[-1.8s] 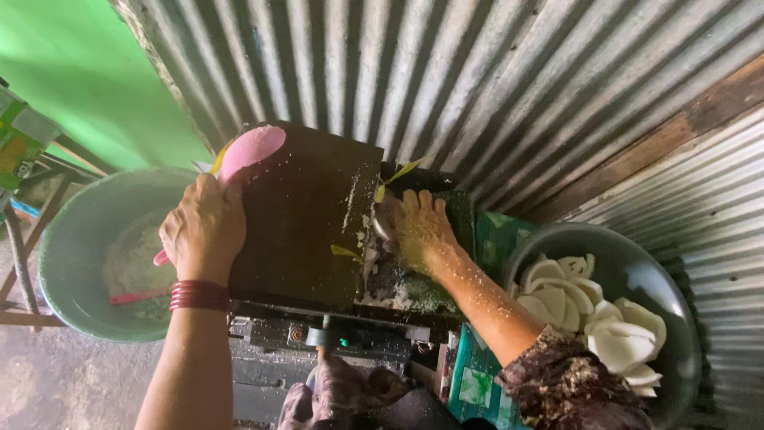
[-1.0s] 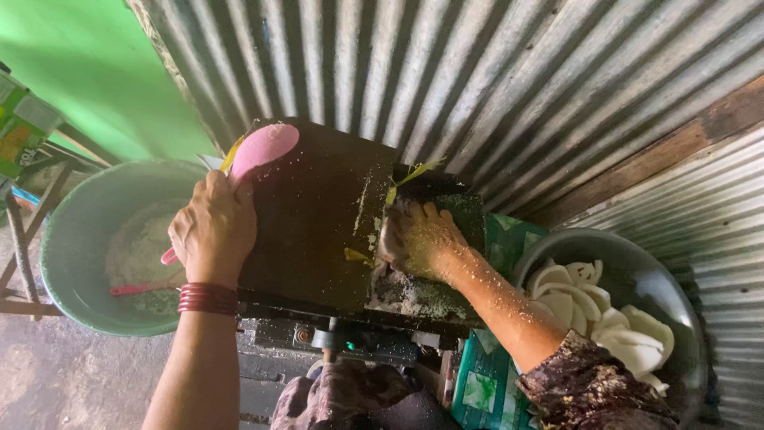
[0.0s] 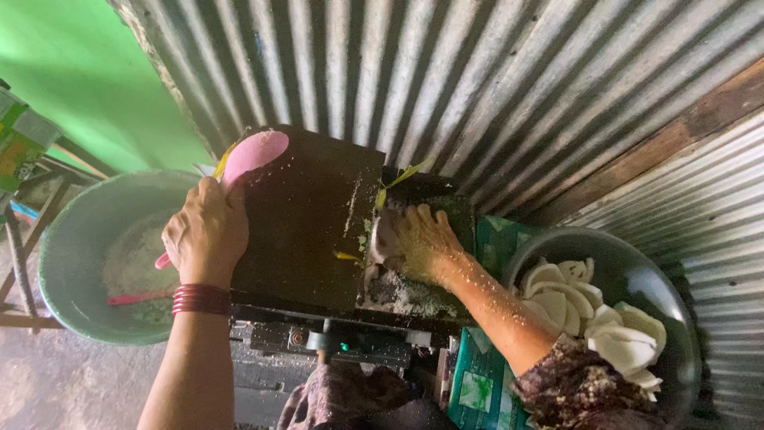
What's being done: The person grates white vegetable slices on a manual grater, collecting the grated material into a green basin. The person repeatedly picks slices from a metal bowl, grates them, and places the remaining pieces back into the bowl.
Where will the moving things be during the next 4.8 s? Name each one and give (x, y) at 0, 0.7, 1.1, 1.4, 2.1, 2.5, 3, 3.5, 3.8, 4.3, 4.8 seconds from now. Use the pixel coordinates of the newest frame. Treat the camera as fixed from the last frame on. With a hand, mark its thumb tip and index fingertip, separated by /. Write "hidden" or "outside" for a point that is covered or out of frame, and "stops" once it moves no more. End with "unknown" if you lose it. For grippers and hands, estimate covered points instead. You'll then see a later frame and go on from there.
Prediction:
white coconut slice: (383, 239) (381, 237) (381, 246) (381, 246) (376, 254) (379, 251) (380, 255) (379, 258) (375, 262) (379, 265) (378, 270)
right hand: (383, 263)/(402, 219) (393, 258)/(387, 218) (378, 258)/(380, 214) (406, 260)/(391, 227) (382, 274)/(380, 235) (388, 269)/(394, 238) (399, 277)/(396, 257) (395, 273)/(384, 239) (390, 270)/(388, 236) (394, 272)/(393, 269) (388, 273)/(393, 268)

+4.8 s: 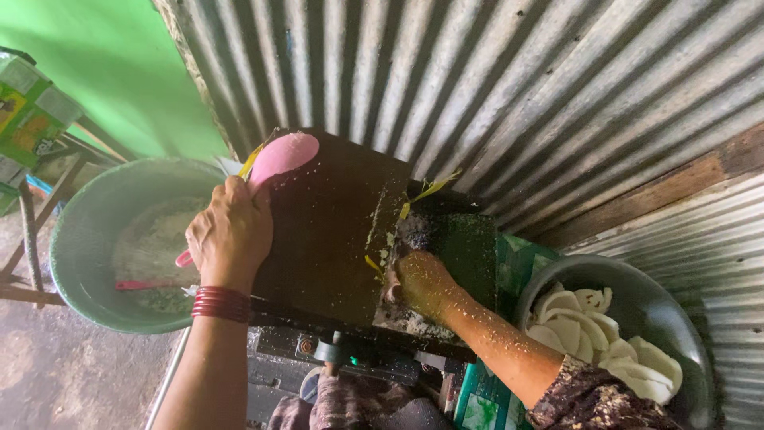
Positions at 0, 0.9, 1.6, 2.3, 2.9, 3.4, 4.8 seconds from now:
pink plastic rice paddle: (264, 171) (266, 170) (266, 166) (261, 155) (268, 164) (268, 169) (266, 170)
white coconut slice: hidden hidden hidden hidden hidden (507, 267) (411, 247)
left hand: (264, 185)/(240, 200) (266, 186)/(241, 197) (262, 183)/(239, 199) (261, 168)/(232, 194) (269, 177)/(245, 195) (271, 185)/(246, 201) (268, 184)/(244, 201)
right hand: (403, 289)/(408, 285) (406, 284)/(405, 279) (387, 276)/(387, 273) (531, 363)/(530, 344) (550, 357)/(547, 351) (535, 272)/(529, 252) (438, 261)/(430, 246)

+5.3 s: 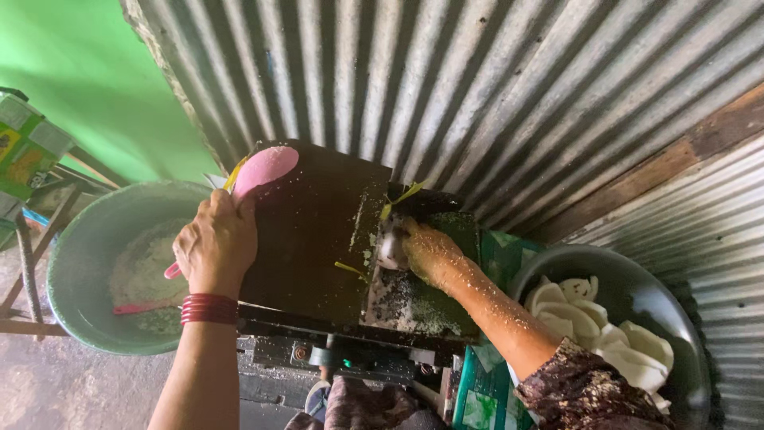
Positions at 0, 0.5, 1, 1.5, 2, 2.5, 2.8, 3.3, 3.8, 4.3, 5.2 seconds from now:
pink plastic rice paddle: (247, 182) (246, 182) (250, 182) (249, 181) (249, 180) (247, 180) (247, 181) (249, 177) (251, 175) (239, 165) (246, 174)
white coconut slice: (392, 248) (389, 251) (388, 257) (384, 263) (383, 264) (383, 266) (381, 266) (382, 266) (383, 269) hidden hidden
curved white coconut slice: hidden hidden hidden hidden hidden hidden hidden hidden hidden (610, 408) (512, 244)
left hand: (249, 196)/(227, 211) (249, 197)/(226, 211) (252, 195)/(228, 208) (248, 197)/(226, 209) (248, 194)/(227, 209) (250, 194)/(227, 208) (248, 194)/(225, 209) (249, 193)/(227, 209) (251, 193)/(229, 207) (242, 178)/(218, 203) (249, 184)/(225, 205)
right hand: (414, 257)/(410, 250) (397, 256)/(398, 255) (394, 265)/(395, 252) (394, 270)/(394, 254) (398, 273)/(394, 266) (392, 274)/(394, 264) (396, 274)/(400, 272) (394, 276)/(398, 271) (395, 278)/(392, 277) (486, 254)/(481, 246) (525, 254)/(527, 234)

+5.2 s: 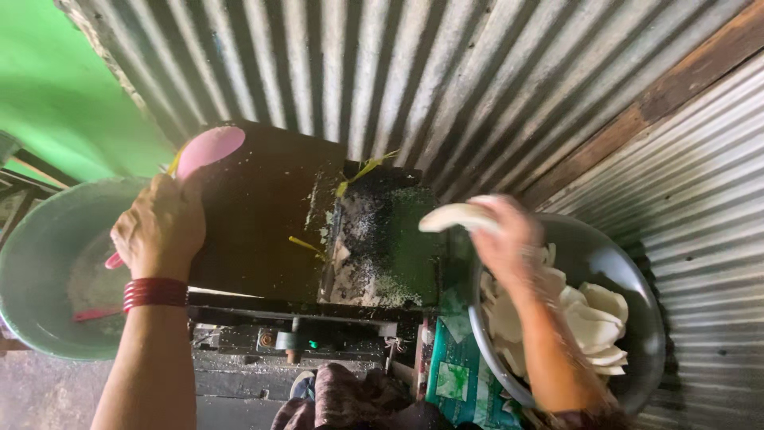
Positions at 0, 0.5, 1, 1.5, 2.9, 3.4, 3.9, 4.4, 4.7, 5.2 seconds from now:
curved white coconut slice: (460, 216) (346, 234) (348, 238) (352, 236) (351, 240) (351, 242) (352, 243) (352, 249) stops
right hand: (477, 227)/(478, 207) (370, 249)/(359, 216) (364, 262)/(353, 213) (375, 260)/(374, 227) (360, 230)/(351, 219) (365, 261)/(364, 244) (359, 244)/(349, 225) (358, 257)/(365, 247) (355, 257)/(359, 258) (363, 265)/(362, 252)

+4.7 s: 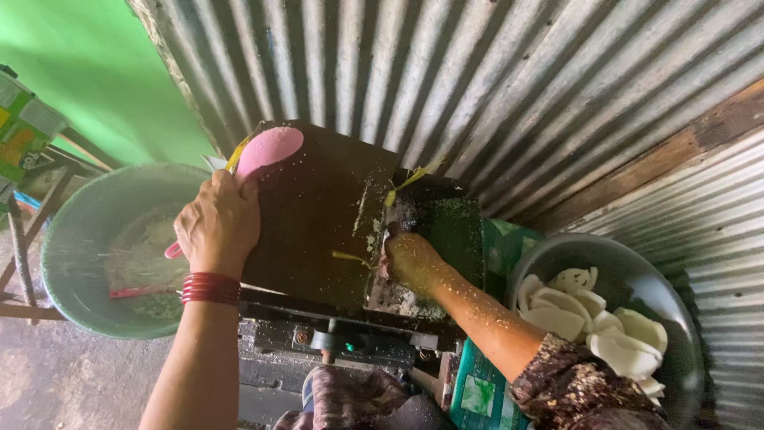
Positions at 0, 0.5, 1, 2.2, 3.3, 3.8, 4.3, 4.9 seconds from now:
pink plastic rice paddle: (251, 162) (253, 164) (253, 164) (256, 158) (268, 157) stops
round white coconut slice: (555, 325) (555, 325) (555, 325) (555, 325) hidden (566, 318) (461, 241) (403, 229)
left hand: (250, 178)/(229, 194) (253, 178)/(230, 190) (254, 177)/(231, 192) (258, 173)/(233, 187) (269, 170)/(245, 187) (265, 173)/(241, 187) (264, 174)/(240, 187) (264, 171)/(247, 140)
right hand: (390, 262)/(393, 262) (398, 271)/(398, 257) (400, 263)/(399, 263) (404, 267)/(403, 262) (539, 324)/(545, 329) (556, 316)/(552, 307) (494, 239)/(482, 209) (412, 243)/(415, 199)

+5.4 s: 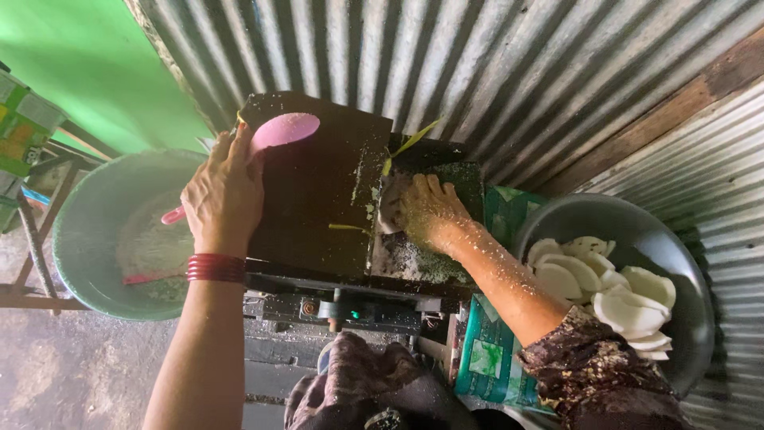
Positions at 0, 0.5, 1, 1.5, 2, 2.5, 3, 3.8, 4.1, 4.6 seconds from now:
round white coconut slice: (396, 204) (397, 209) (396, 210) (394, 208) (392, 209) (394, 207) (392, 214) (389, 220) (388, 225) (387, 227)
right hand: (413, 217)/(412, 191) (398, 224)/(406, 198) (390, 231)/(400, 180) (411, 234)/(409, 202) (393, 230)/(413, 221) (402, 239)/(410, 214) (403, 233)/(399, 212) (395, 244)/(393, 205) (392, 234)/(390, 209) (391, 248)/(392, 225)

